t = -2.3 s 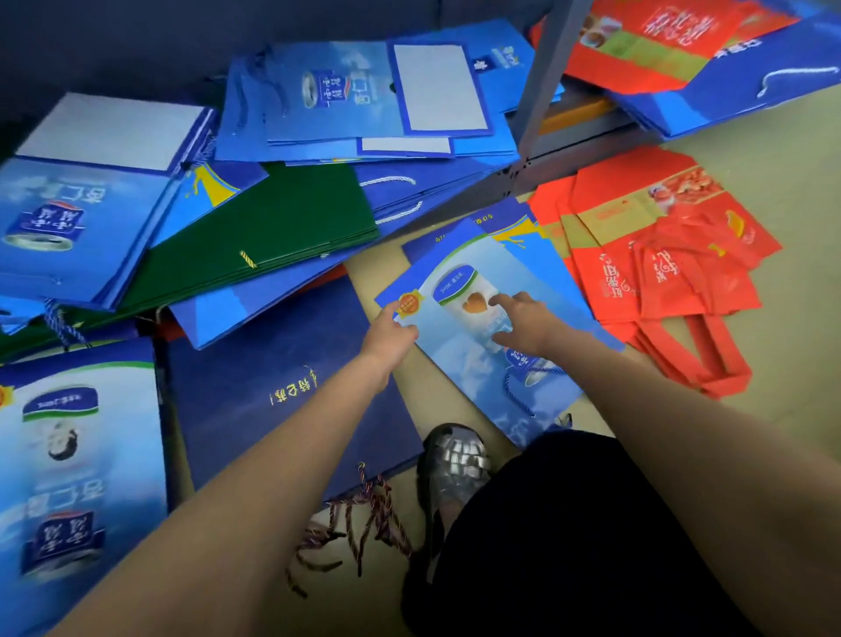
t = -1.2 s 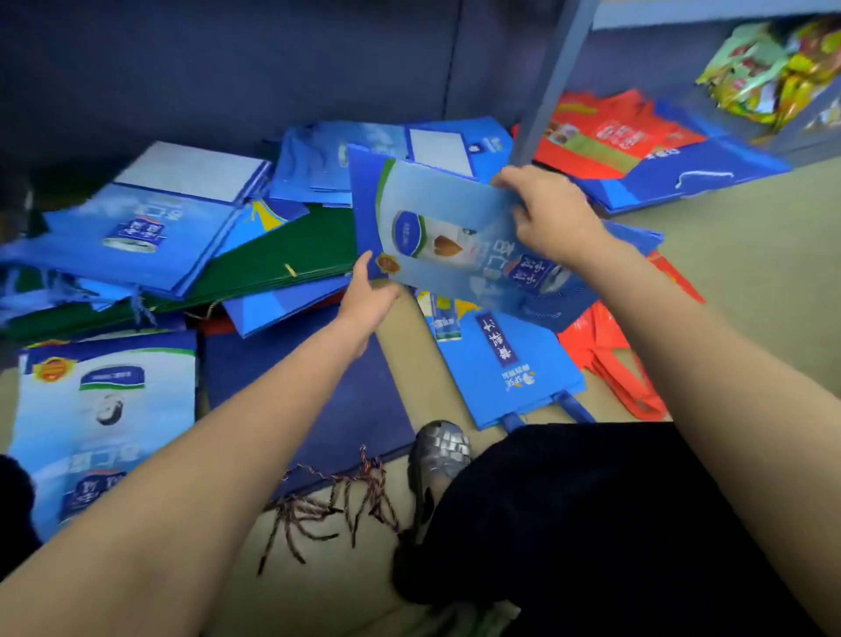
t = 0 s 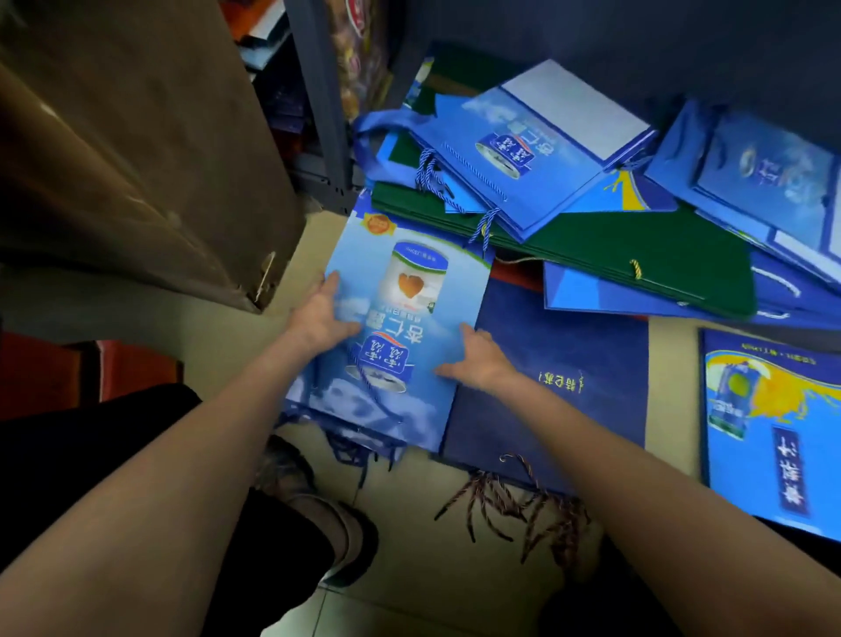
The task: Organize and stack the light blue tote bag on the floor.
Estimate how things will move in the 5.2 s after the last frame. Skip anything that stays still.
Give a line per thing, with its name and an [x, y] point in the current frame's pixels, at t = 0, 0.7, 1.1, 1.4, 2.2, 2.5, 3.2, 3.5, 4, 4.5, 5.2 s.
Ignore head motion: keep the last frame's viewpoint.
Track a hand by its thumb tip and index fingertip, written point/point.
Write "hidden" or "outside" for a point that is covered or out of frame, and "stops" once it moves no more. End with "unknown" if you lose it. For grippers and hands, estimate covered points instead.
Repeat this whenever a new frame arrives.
light blue almond-drink bags: [532, 144] [537, 140] [530, 240] [528, 217] [456, 231] [429, 298] [404, 336] stops
blue and yellow pear-juice tote bag: [605, 194] [605, 194] [605, 194] [605, 194] [605, 194] [605, 194] [605, 194] [605, 194] [546, 153] [550, 152] [555, 228]
left hand: [355, 325]/[331, 273] [385, 279]/[373, 244] [389, 279]/[370, 252] [430, 266]/[422, 247] [475, 258]/[478, 212] [334, 350]/[364, 295] [374, 309]/[334, 271] [384, 325]/[373, 279] [382, 268]/[382, 237] [376, 240]/[382, 210] [450, 280]/[434, 230]
right hand: [437, 364]/[459, 322] [520, 211]/[557, 206] [559, 335]/[578, 312] [564, 268]/[584, 268] [489, 304]/[465, 268] [493, 294]/[532, 256] [458, 341]/[476, 318] [463, 347]/[469, 322] [457, 206]/[476, 196] [496, 193]/[497, 187] [574, 311]/[589, 301]

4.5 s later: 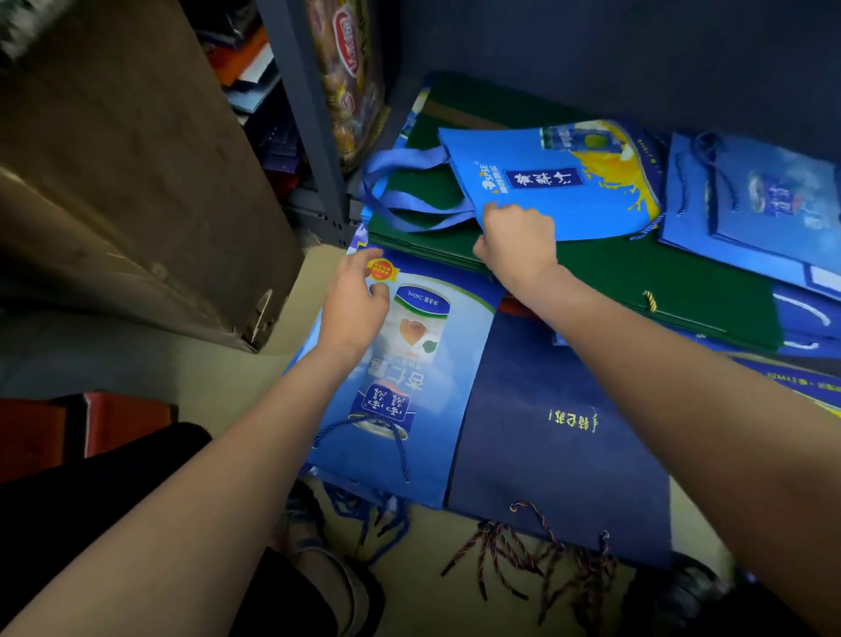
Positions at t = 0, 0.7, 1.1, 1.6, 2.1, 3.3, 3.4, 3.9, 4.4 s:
blue and yellow pear-juice tote bag: [552, 181] [571, 264] [525, 334] [750, 223] outside outside stops
light blue almond-drink bags: [769, 204] [769, 204] [769, 204] [769, 204] [769, 204] [769, 204] [790, 225] [720, 284] [690, 306]
left hand: [372, 281]/[378, 249] [450, 321]/[433, 268] [440, 346]/[408, 309] [629, 336]/[594, 288] outside [675, 274]/[671, 238] [644, 274]/[638, 238] [585, 228]/[578, 198] [663, 295]/[659, 250]
right hand: [496, 227]/[498, 221] [586, 352]/[601, 338] [572, 415]/[615, 378] outside outside [776, 299]/[803, 241] [769, 282]/[774, 221] [776, 356]/[729, 313] [781, 357]/[826, 362]

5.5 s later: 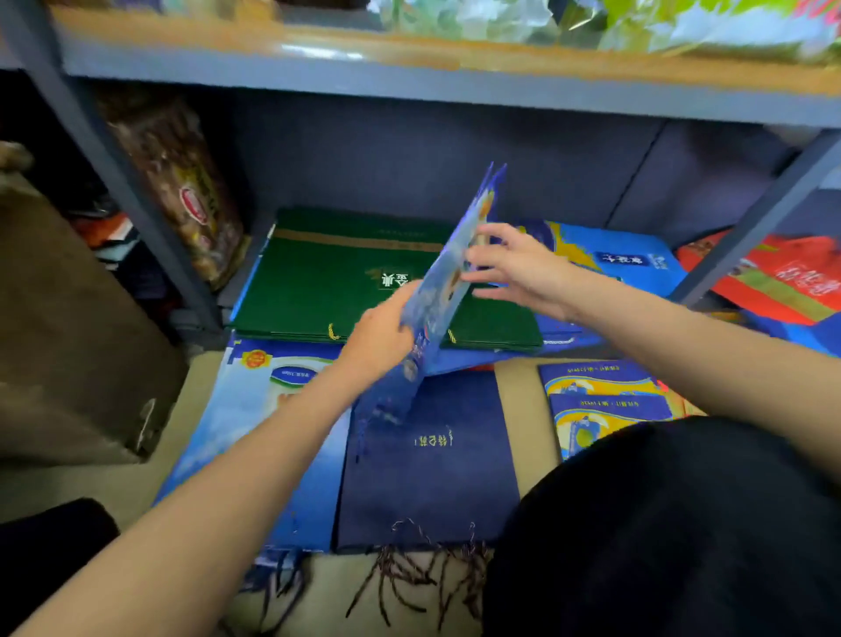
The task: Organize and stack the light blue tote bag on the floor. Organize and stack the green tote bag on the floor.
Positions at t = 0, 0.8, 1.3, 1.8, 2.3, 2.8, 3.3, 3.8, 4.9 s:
light blue almond-drink bags: [440, 296] [298, 508] [264, 424] [276, 441] stops
stack of green bags with gold stripe: [374, 278] [374, 278] [374, 278] [374, 278] [383, 275] [365, 318] [356, 326] [419, 363] [732, 435]
left hand: [407, 332]/[424, 283] [274, 534]/[241, 503] [224, 444]/[199, 399] [285, 390]/[286, 358] [303, 371]/[309, 341] [282, 417]/[306, 377] [290, 392]/[308, 356] [369, 441]/[402, 383] [669, 442]/[669, 414]
right hand: [464, 257]/[468, 233] [341, 506]/[353, 437] [307, 445]/[320, 403] [408, 347]/[420, 323] [437, 332]/[427, 308] [425, 393]/[412, 362] [496, 371]/[514, 362] [618, 374]/[622, 349] [794, 537]/[832, 560]

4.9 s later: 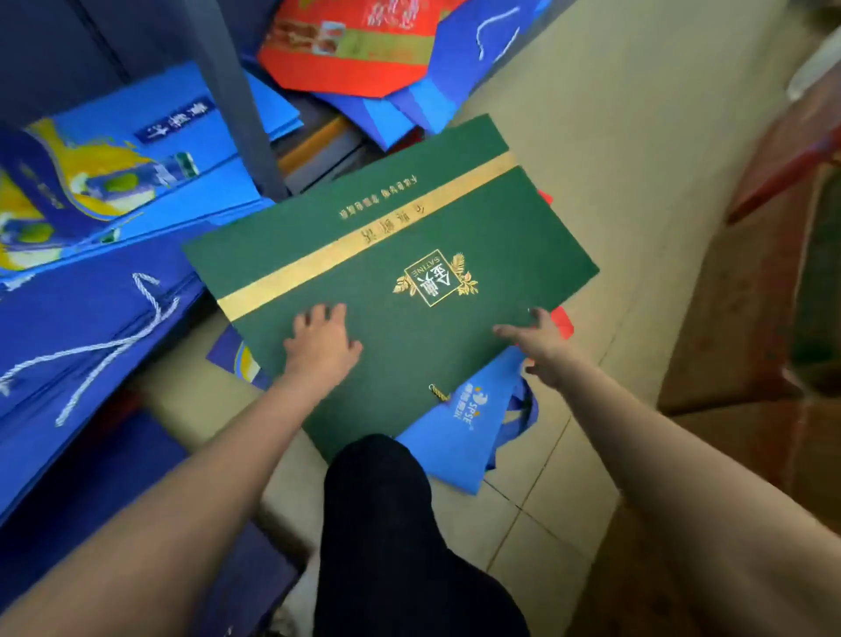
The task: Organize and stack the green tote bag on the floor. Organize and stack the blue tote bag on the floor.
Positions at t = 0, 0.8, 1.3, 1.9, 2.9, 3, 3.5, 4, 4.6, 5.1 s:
stack of green bags with gold stripe: [401, 276] [507, 258] [569, 198] [407, 223] stops
blue and yellow pear-juice tote bags: [125, 158] [125, 158] [125, 158] [125, 158] [125, 158] [158, 161] [119, 163] [71, 313] [84, 312] [48, 351]
left hand: [354, 336]/[339, 301] [439, 350]/[386, 320] [471, 274]/[457, 285] [412, 318]/[413, 293] [54, 378]/[11, 346] [39, 385]/outside outside outside outside outside
right hand: [491, 330]/[526, 315] [559, 293]/[601, 266] [640, 256]/[661, 223] [491, 288]/[512, 256] [125, 269]/[81, 213] [127, 259]/[85, 212] [68, 212]/[37, 204] [49, 354]/[82, 285] [46, 313]/[104, 231] [94, 383]/[86, 308]

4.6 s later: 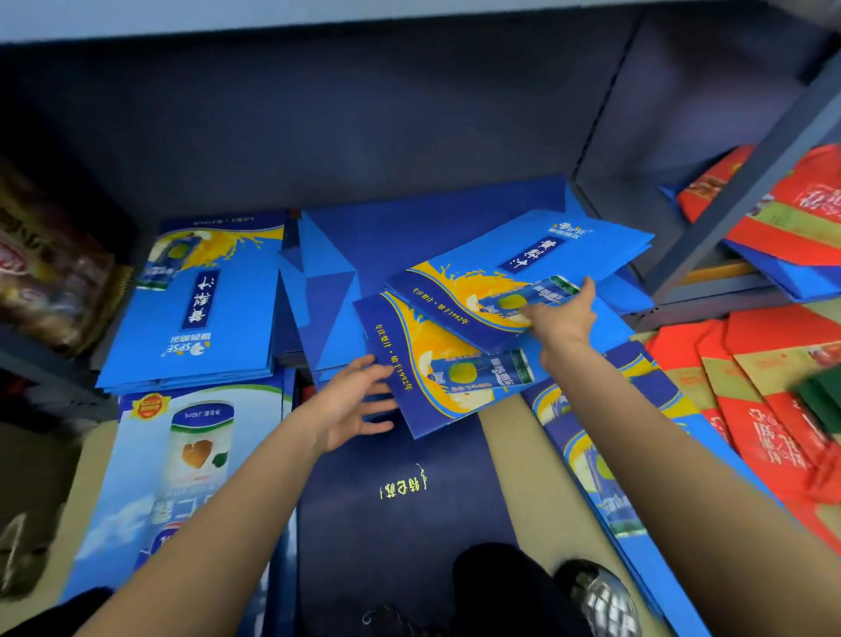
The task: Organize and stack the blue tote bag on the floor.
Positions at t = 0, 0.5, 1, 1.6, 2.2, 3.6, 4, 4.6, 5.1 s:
blue and yellow pear-juice tote bags: [499, 309] [492, 325] [437, 433] [633, 363] [749, 522] [652, 459] stops
stack of large royal blue bags with white cords: [407, 243] [407, 243] [407, 243] [407, 243] [407, 243] [464, 290] [450, 298] [461, 347] [518, 415]
left hand: [393, 369]/[383, 359] [419, 384]/[396, 357] [338, 363]/[364, 312] [472, 323]/[444, 263] [628, 417]/[597, 389] [346, 361]/[319, 345] [318, 385]/[307, 370] [340, 391]/[307, 337] [449, 378]/[449, 323]
right hand: [526, 308]/[583, 276] [532, 367]/[551, 318] [455, 352]/[463, 291] [665, 234]/[676, 161] [766, 422]/[768, 389] [473, 333]/[529, 326] [482, 335]/[539, 327] [520, 395]/[591, 384] [564, 421]/[622, 375]

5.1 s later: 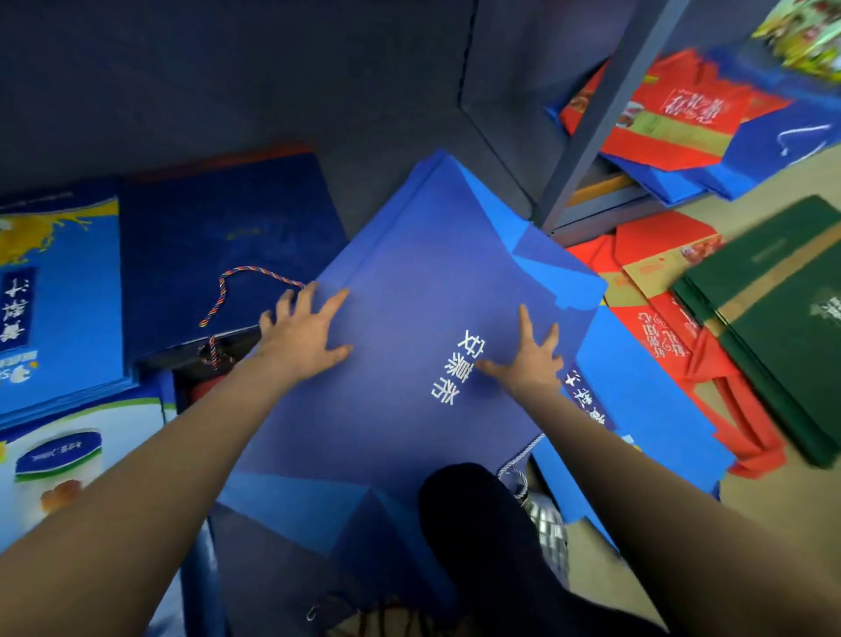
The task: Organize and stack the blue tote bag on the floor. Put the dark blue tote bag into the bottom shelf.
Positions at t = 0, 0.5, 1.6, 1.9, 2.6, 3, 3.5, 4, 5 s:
stack of large royal blue bags with white cords: [420, 368] [407, 378] [562, 264] [646, 296] [776, 342] [773, 340] [830, 317] stops
red tote bag with gold band: [664, 116] [664, 116] [664, 116] [664, 116] [664, 116] [664, 116] [664, 116] [664, 116] [646, 131]
left hand: [351, 342]/[341, 282] [376, 327]/[340, 265] [624, 247]/[661, 58] [828, 219]/outside [641, 377]/[670, 339] [706, 321]/[691, 300] [649, 282]/[660, 261] [593, 233]/[605, 204] [609, 207]/[618, 168]
right hand: [476, 361]/[523, 304] [496, 354]/[555, 333] [750, 317]/[839, 307] outside [736, 456]/[790, 426] [776, 453]/[814, 421] [755, 352]/[780, 336] [659, 247]/[686, 227] [664, 168]/[660, 162]

